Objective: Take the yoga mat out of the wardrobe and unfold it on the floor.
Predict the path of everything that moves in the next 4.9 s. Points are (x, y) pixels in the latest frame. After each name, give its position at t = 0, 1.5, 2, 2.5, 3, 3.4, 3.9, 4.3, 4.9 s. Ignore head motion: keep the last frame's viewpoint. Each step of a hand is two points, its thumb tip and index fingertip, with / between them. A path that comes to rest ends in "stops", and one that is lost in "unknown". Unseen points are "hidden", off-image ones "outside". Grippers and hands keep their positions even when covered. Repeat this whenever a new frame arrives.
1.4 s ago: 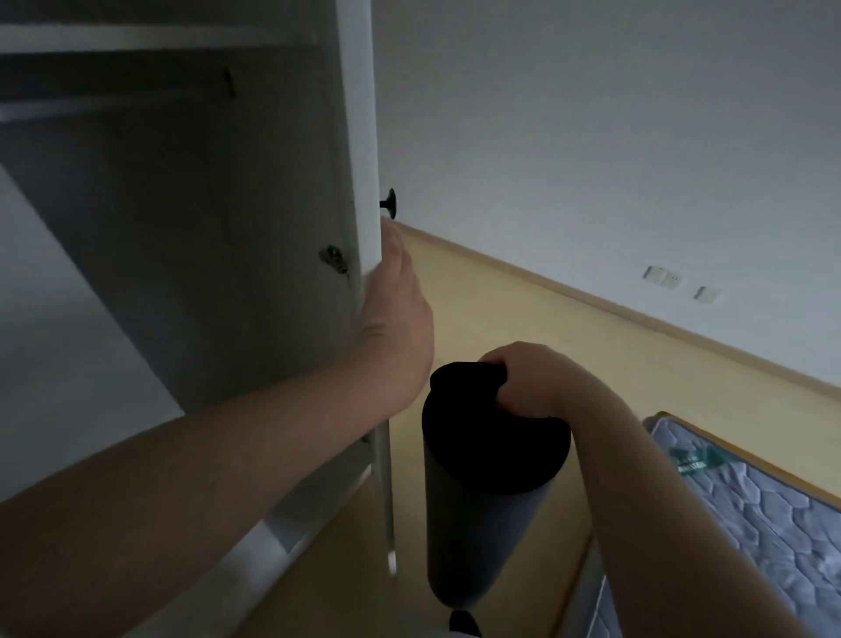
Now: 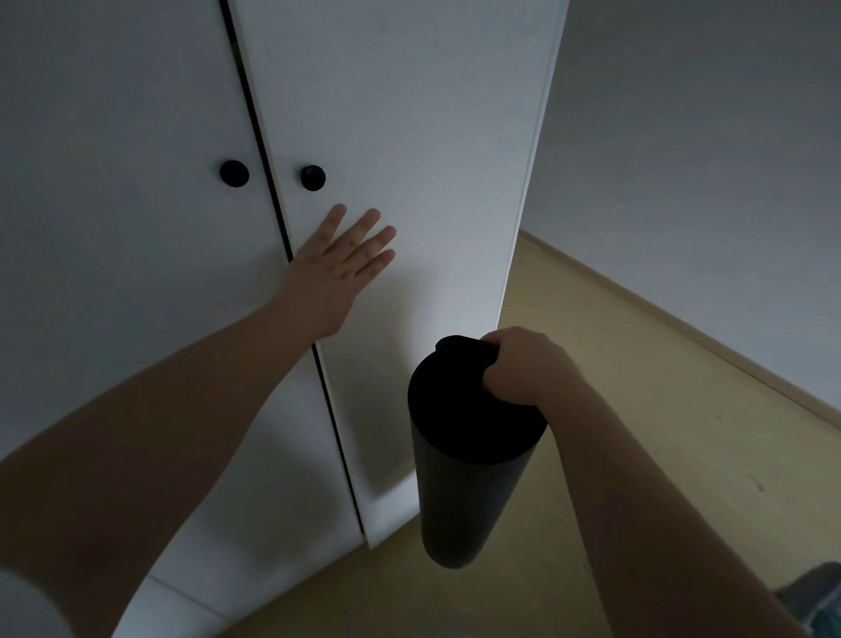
black yoga mat: (470, 460) (605, 422) (739, 374) (839, 328) outside outside outside outside outside
white wardrobe door with black knob: (394, 237) (412, 229) (412, 229) hidden hidden hidden hidden hidden hidden
left hand: (352, 285)/(395, 243) (545, 363)/(540, 378) (728, 309)/(717, 337) outside outside outside outside outside outside
right hand: (496, 371)/(471, 358) (644, 359)/(622, 345) (789, 337)/(765, 322) outside outside outside outside outside outside

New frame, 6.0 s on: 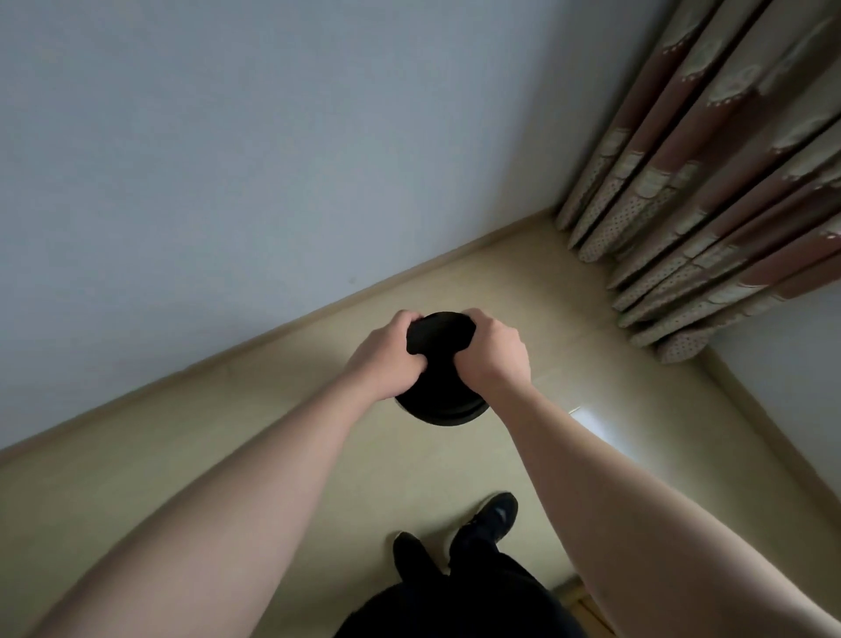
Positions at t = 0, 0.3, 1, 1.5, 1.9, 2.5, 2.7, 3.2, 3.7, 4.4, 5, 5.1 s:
black yoga mat: (442, 371) (454, 372) (468, 399) (484, 415) (496, 396) (499, 383) (500, 387) (485, 399) (463, 409) (428, 429) (407, 441) (403, 448)
left hand: (417, 357)/(422, 318) (433, 364)/(442, 326) (466, 420)/(474, 389) (498, 454)/(487, 419) (515, 445)/(512, 412) (510, 456)/(520, 423) (499, 452)/(514, 425) (466, 458)/(477, 426) (434, 473)/(444, 441) (398, 496)/(398, 472) (371, 505)/(368, 487) (367, 513)/(362, 492)
right hand: (470, 354)/(457, 321) (478, 357)/(467, 324) (493, 411)/(491, 387) (517, 444)/(514, 423) (535, 437)/(532, 411) (535, 448)/(554, 426) (536, 453)/(545, 422) (508, 452)/(491, 436) (471, 450)/(459, 439) (416, 465)/(406, 447) (392, 480)/(382, 457) (383, 484)/(377, 462)

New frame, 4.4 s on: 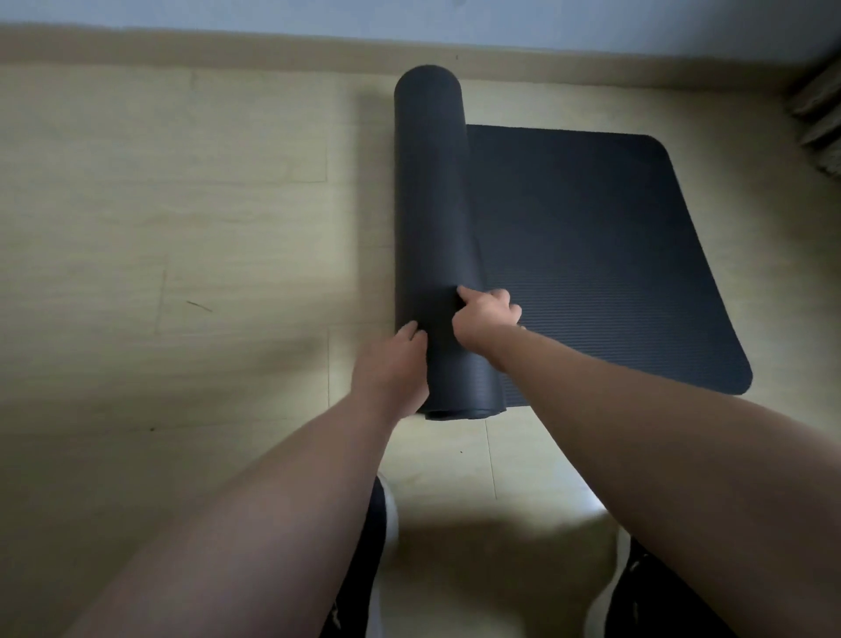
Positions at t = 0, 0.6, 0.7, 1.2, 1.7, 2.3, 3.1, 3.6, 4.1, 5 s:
black yoga mat: (532, 250) (480, 252) (468, 259) (416, 267) (377, 277) (328, 278) (257, 279) (236, 278) (224, 261) (111, 277)
left hand: (407, 366)/(422, 325) (343, 359)/(350, 329) (331, 368)/(335, 329) (286, 375)/(282, 350) (231, 390)/(242, 367) (181, 393)/(180, 374) (93, 410)/(87, 396) (88, 395)/(38, 391) (8, 381)/(7, 377) outside
right hand: (472, 318)/(459, 282) (408, 328)/(403, 280) (388, 325)/(390, 284) (342, 323)/(354, 290) (271, 328)/(280, 319) (223, 322)/(241, 329) (148, 338)/(176, 334) (128, 333)/(144, 341) (116, 325)/(111, 334) outside/(14, 353)

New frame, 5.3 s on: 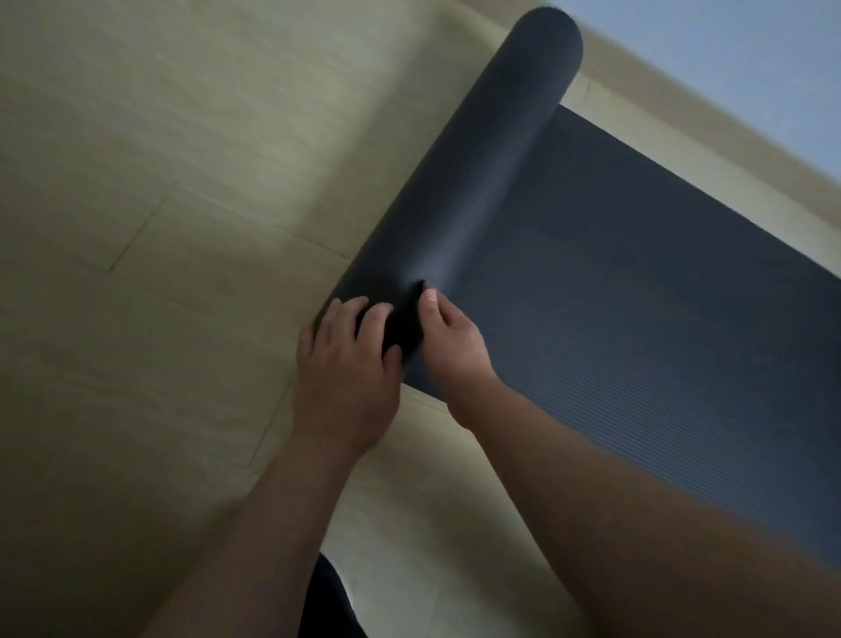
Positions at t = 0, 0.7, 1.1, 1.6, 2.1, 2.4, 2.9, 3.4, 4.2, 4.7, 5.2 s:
black yoga mat: (624, 296) (538, 237) (497, 221) (441, 186) (396, 149) (373, 142) (347, 121) (400, 143) (491, 271) stops
left hand: (392, 349)/(379, 313) (295, 307)/(253, 261) (242, 290)/(195, 254) (202, 279)/(151, 240) (152, 250)/(78, 197) (126, 246)/(65, 191) (62, 218)/outside (87, 202)/(8, 159) (538, 308)/(536, 322) outside (828, 541)/(796, 548)
right hand: (429, 289)/(420, 284) (340, 232)/(334, 241) (298, 218)/(312, 216) (240, 188)/(264, 186) (170, 139)/(207, 149) (121, 129)/(163, 136) (89, 112)/(122, 102) (196, 171)/(221, 172) (585, 338)/(568, 334) outside outside

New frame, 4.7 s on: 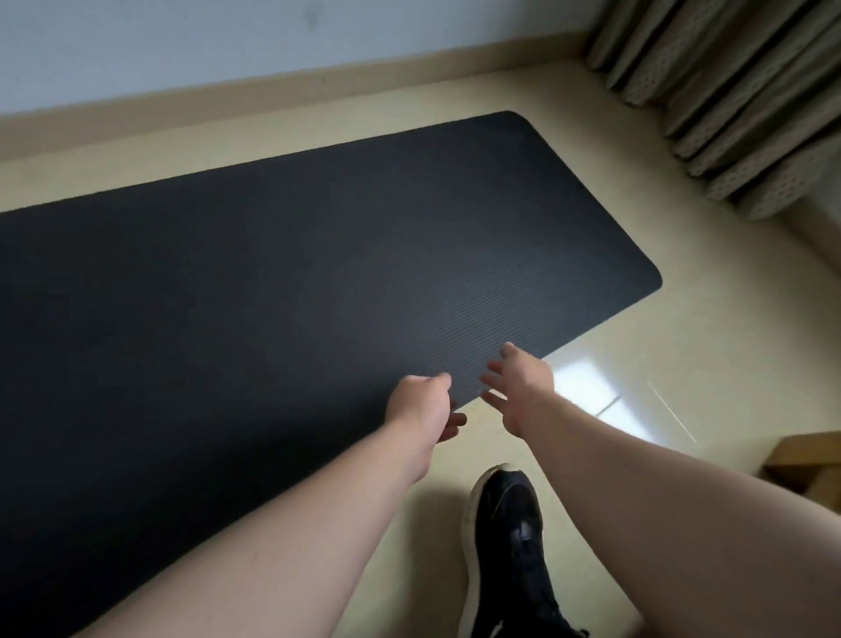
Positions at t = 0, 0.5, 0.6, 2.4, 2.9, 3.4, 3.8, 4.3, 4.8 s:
black yoga mat: (223, 322) (223, 322) (293, 294) (177, 316) (177, 316) (177, 316) (81, 350) (76, 326) (57, 315)
left hand: (444, 378)/(455, 390) (492, 352)/(495, 368) (492, 348)/(498, 363) outside outside outside outside outside outside
right hand: (505, 348)/(493, 356) (570, 346)/(560, 352) (568, 334)/(560, 341) (176, 448)/(163, 462) outside outside outside outside outside

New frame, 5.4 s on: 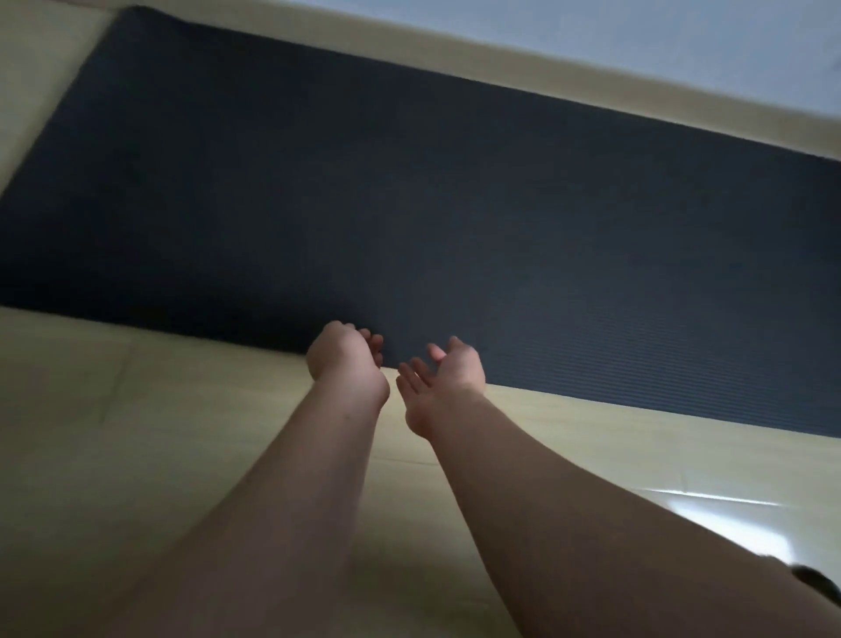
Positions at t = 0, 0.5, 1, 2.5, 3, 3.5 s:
left hand: (342, 333)/(365, 330) (636, 345)/(662, 362) outside outside (679, 338)/(696, 347) (407, 327)/(433, 313)
right hand: (449, 344)/(420, 350) (720, 393)/(682, 382) outside outside unknown

